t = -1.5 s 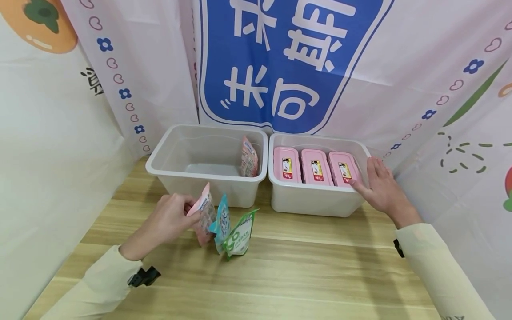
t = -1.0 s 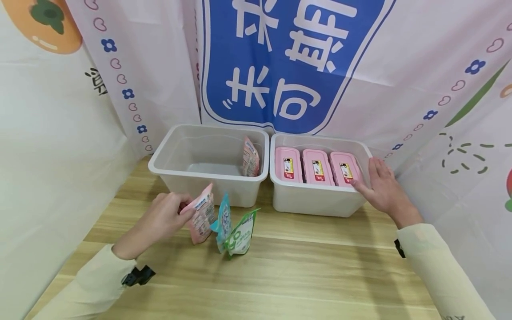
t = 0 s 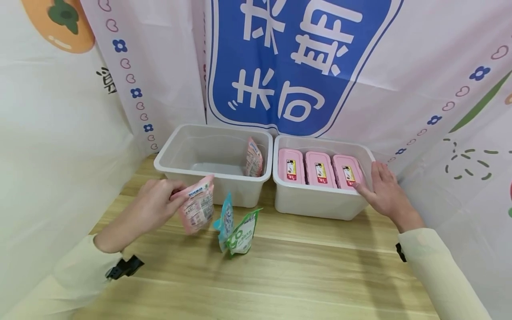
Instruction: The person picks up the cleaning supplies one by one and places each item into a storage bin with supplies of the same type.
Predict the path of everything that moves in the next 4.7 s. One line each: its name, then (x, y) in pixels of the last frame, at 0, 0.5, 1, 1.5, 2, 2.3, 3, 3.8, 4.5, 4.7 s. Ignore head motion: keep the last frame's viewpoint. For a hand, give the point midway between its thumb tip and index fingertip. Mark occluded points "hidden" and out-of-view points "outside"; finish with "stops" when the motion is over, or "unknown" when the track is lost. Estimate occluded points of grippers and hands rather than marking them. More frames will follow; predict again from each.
pink detergent pouch: (197, 205) (195, 192) (198, 172) (196, 152) (194, 138) (193, 133) (195, 133) (202, 141) (201, 149) (201, 151)
left hand: (183, 196) (180, 181) (179, 161) (176, 134) (174, 117) (174, 112) (176, 113) (184, 124) (184, 137) (185, 141)

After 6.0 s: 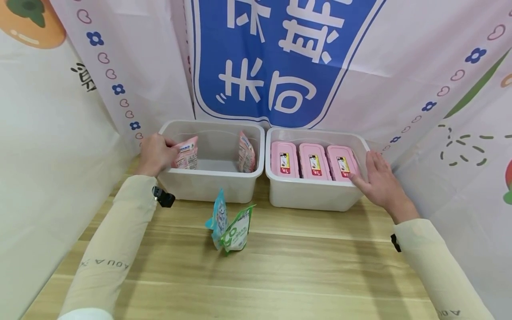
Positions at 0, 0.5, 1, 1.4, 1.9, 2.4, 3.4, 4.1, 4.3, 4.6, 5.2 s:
left hand: (173, 148) (173, 151) (170, 149) (169, 147) (172, 155) (182, 170) (196, 202) (207, 214) (209, 216) stops

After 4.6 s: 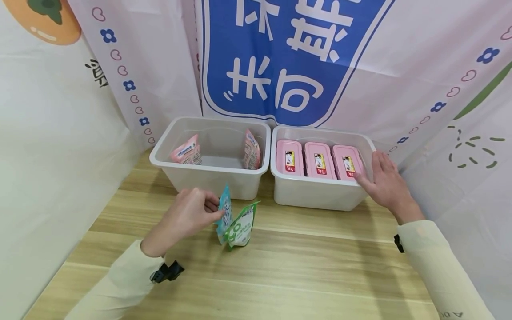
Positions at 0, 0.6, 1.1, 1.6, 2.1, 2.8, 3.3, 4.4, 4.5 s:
blue detergent pouch: (225, 214) (225, 214) (225, 214) (222, 213) (218, 211) (217, 204) (217, 196) (219, 176) (219, 175)
left hand: (215, 211) (216, 213) (215, 213) (211, 210) (206, 207) (203, 197) (203, 188) (204, 166) (204, 164)

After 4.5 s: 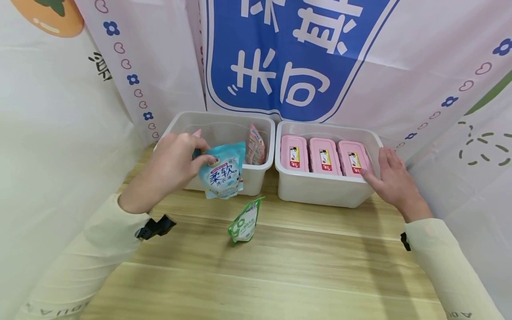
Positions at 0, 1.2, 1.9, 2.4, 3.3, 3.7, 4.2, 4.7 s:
blue detergent pouch: (222, 171) (219, 145) (211, 125) (208, 115) (209, 129) (208, 134) (208, 139) (209, 143)
left hand: (207, 159) (202, 130) (193, 106) (190, 98) (192, 114) (192, 120) (192, 126) (195, 132)

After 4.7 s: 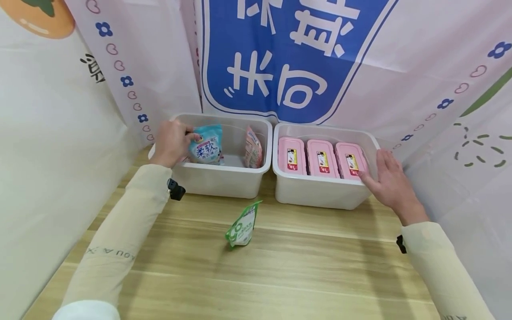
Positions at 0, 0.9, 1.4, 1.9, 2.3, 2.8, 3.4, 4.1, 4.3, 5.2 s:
left hand: (191, 135) (194, 143) (195, 148) (196, 148) (194, 149) (187, 142) (184, 149) (201, 178) (206, 187) (226, 217)

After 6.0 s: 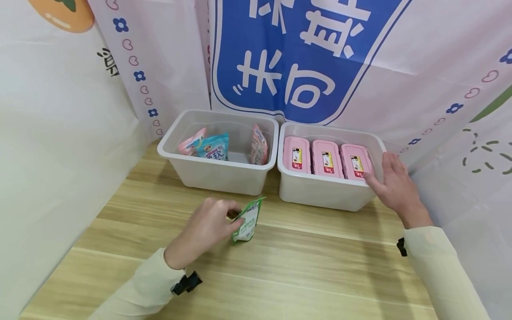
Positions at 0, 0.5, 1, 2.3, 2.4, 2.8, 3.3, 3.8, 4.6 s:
green and white detergent pouch: (247, 220) (249, 219) (246, 218) (241, 204) (240, 201) (240, 183) (239, 163) (238, 143) (244, 128)
left hand: (236, 218) (236, 214) (234, 211) (228, 189) (228, 185) (227, 164) (225, 142) (224, 118) (232, 102)

